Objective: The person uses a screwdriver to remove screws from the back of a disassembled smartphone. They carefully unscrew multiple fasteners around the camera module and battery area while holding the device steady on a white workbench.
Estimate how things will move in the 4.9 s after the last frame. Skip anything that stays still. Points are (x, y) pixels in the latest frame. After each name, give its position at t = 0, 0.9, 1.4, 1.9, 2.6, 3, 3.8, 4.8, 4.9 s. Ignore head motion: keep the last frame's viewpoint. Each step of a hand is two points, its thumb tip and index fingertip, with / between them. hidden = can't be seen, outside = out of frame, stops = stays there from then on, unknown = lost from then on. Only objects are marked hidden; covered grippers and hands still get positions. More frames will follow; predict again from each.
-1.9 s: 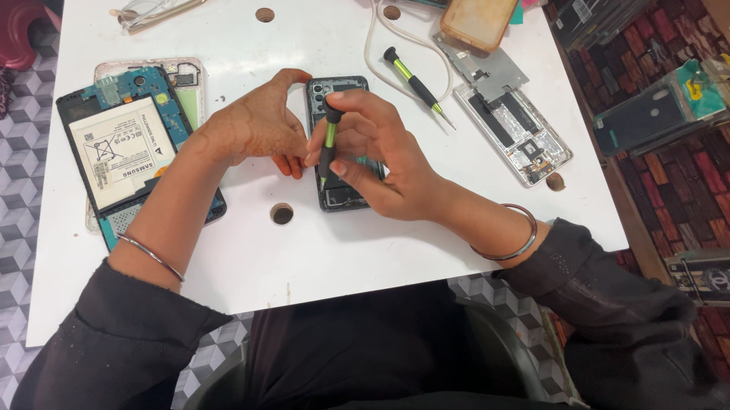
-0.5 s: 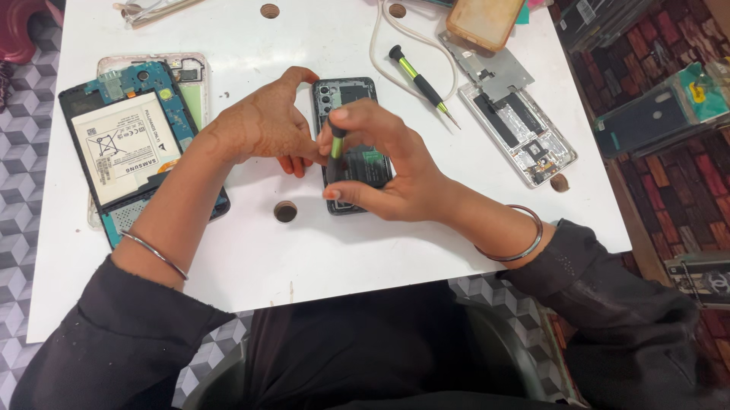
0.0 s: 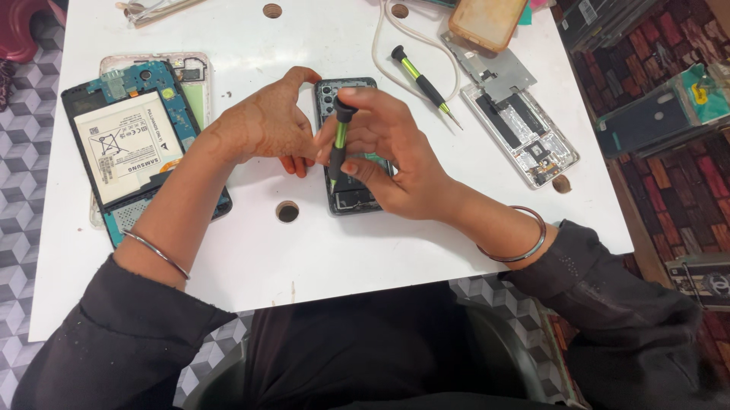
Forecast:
right hand: (341, 171)/(351, 103) (334, 182)/(337, 121) (347, 165)/(366, 114) (347, 166)/(366, 113) (347, 168)/(361, 111) (348, 169)/(359, 112) (346, 171)/(355, 120) (346, 168)/(360, 114) (347, 165)/(362, 108)

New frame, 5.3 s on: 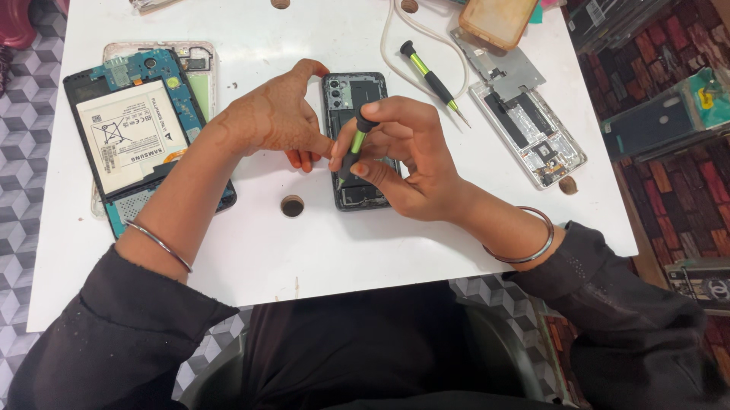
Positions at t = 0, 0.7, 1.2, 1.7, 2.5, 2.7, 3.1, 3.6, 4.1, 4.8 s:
black smartphone with back removed: (362, 142) (362, 142) (362, 142) (360, 141) (364, 153) (364, 153) (364, 153) (364, 142) (347, 164) (332, 169)
green and black screwdriver: (355, 147) (356, 145) (356, 145) (345, 157) (410, 90) (412, 108) (411, 112) (404, 116) (391, 149) (357, 203)
left hand: (331, 156)/(316, 72) (331, 159)/(313, 74) (330, 156)/(314, 71) (329, 158)/(317, 73) (246, 65)/(240, 49) (234, 74)/(235, 70) (239, 104)/(233, 97) (226, 93)/(233, 91) (216, 57)/(222, 52) (257, 61)/(241, 55)
right hand: (353, 168)/(367, 117) (355, 165)/(371, 111) (354, 167)/(369, 112) (338, 189)/(347, 133) (395, 106)/(411, 53) (403, 107)/(399, 82) (405, 116)/(397, 93) (398, 126)/(369, 76) (378, 183)/(378, 134) (339, 196)/(367, 186)

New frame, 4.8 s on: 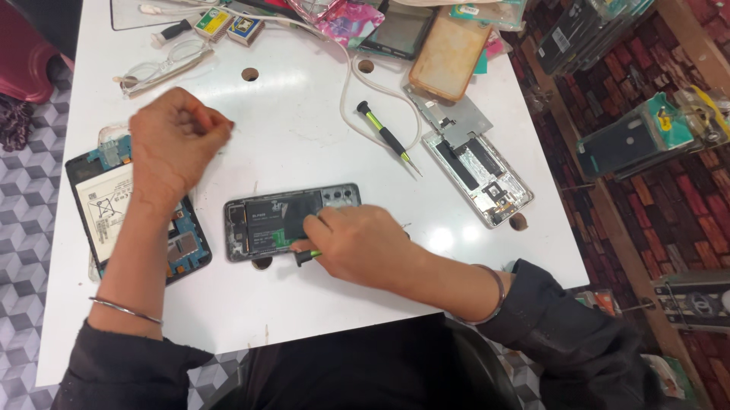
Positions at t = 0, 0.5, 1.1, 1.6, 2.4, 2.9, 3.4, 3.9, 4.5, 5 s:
green and black screwdriver: (316, 254) (368, 186) (363, 183) (353, 191) (378, 161) (370, 171) (358, 174) (353, 179) (341, 199) (342, 199)
left hand: (225, 126)/(208, 125) (301, 164)/(275, 156) (317, 171)/(301, 160) (320, 176)/(303, 158) (318, 182)/(313, 166) (314, 184)/(312, 167) stops
right hand: (298, 248)/(325, 237) (323, 178)/(328, 166) (324, 181)/(332, 171) (339, 194)/(330, 177) (344, 187)/(342, 180) (349, 198)/(343, 192) (331, 193)/(335, 186) (333, 198)/(339, 188) (335, 208)/(327, 189) (338, 209)/(329, 188)

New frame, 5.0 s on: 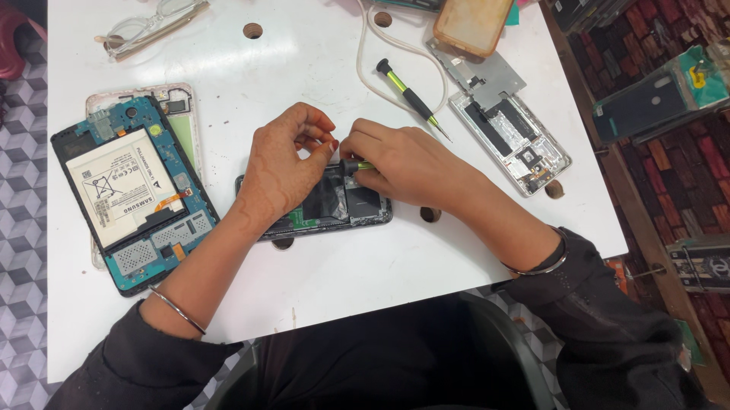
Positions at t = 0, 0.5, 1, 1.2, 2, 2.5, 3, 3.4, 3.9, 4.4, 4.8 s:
green and black screwdriver: (365, 166) (367, 165) (368, 163) (368, 163) (400, 91) (386, 97) (370, 113) (366, 116) (348, 143) (362, 139) (359, 138)
left hand: (328, 145)/(328, 132) (329, 145)/(329, 132) (331, 145)/(329, 134) (330, 145)/(330, 132) (343, 168)/(333, 138) (337, 166)/(334, 137) (336, 166)/(334, 135) (336, 167)/(334, 137) (335, 166)/(332, 137) (329, 232)/(338, 135) (337, 245)/(346, 162)
right hand: (360, 178)/(351, 155) (362, 179)/(349, 158) (362, 174)/(353, 157) (361, 175)/(352, 158) (393, 88)/(396, 66) (378, 108)/(421, 48) (359, 130)/(390, 69) (357, 131)/(387, 71) (345, 164)/(354, 124) (347, 163)/(377, 110) (344, 159)/(370, 105)

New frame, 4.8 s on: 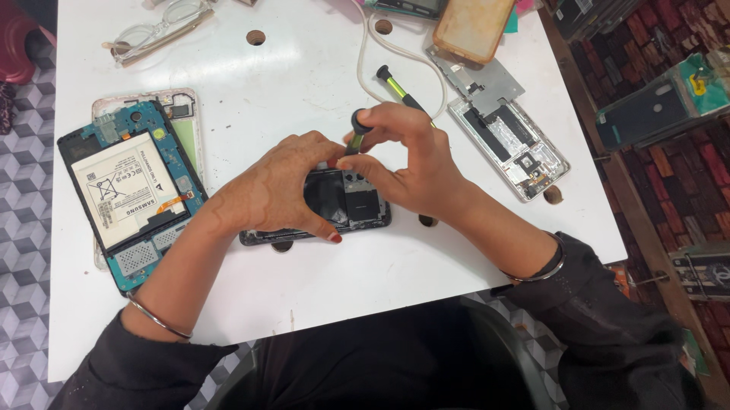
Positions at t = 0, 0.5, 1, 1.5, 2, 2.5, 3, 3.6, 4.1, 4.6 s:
green and black screwdriver: (356, 141) (357, 136) (359, 124) (356, 128) (358, 134) (357, 129) stops
left hand: (335, 247)/(345, 165) (342, 244)/(346, 171) (342, 244)/(345, 164) (331, 224)/(340, 154) (196, 119)/(203, 116) (212, 128)/(221, 123) (202, 125)/(223, 117) (209, 132)/(206, 124) (208, 130)/(198, 116) (221, 107)/(222, 100)
right hand: (341, 161)/(367, 109) (347, 165)/(374, 105) (364, 144)/(377, 98) (354, 142)/(371, 99) (348, 148)/(366, 106) (349, 147)/(369, 100) (345, 149)/(364, 94) (347, 147)/(360, 94) (351, 139)/(367, 88) (342, 153)/(368, 93)

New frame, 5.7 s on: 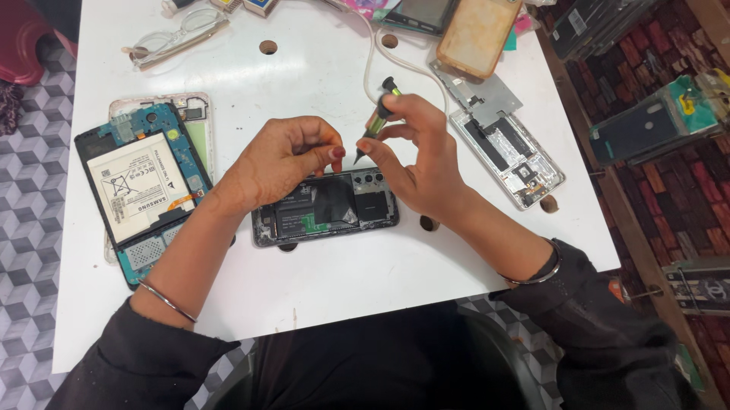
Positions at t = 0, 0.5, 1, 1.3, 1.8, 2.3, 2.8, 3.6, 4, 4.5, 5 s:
green and black screwdriver: (375, 126) (397, 134) (375, 159) (377, 170) (381, 194) (368, 195) (396, 146) (405, 165) (410, 164) (411, 180) (409, 182)
left hand: (343, 153)/(342, 159) (334, 130)/(338, 148) (344, 162)/(345, 155) (344, 162)/(344, 156) (345, 191)/(339, 181) (343, 195)/(337, 182) (351, 196)/(337, 179) (354, 233)/(352, 184) stops
right hand: (366, 142)/(394, 101) (372, 134)/(382, 91) (354, 154)/(353, 145) (362, 158)/(354, 151) (375, 173)/(352, 171) (367, 180)/(350, 173) (366, 168)/(370, 163) (393, 191)/(388, 186) (398, 192)/(394, 179) (404, 205)/(394, 200) (402, 210)/(402, 199)

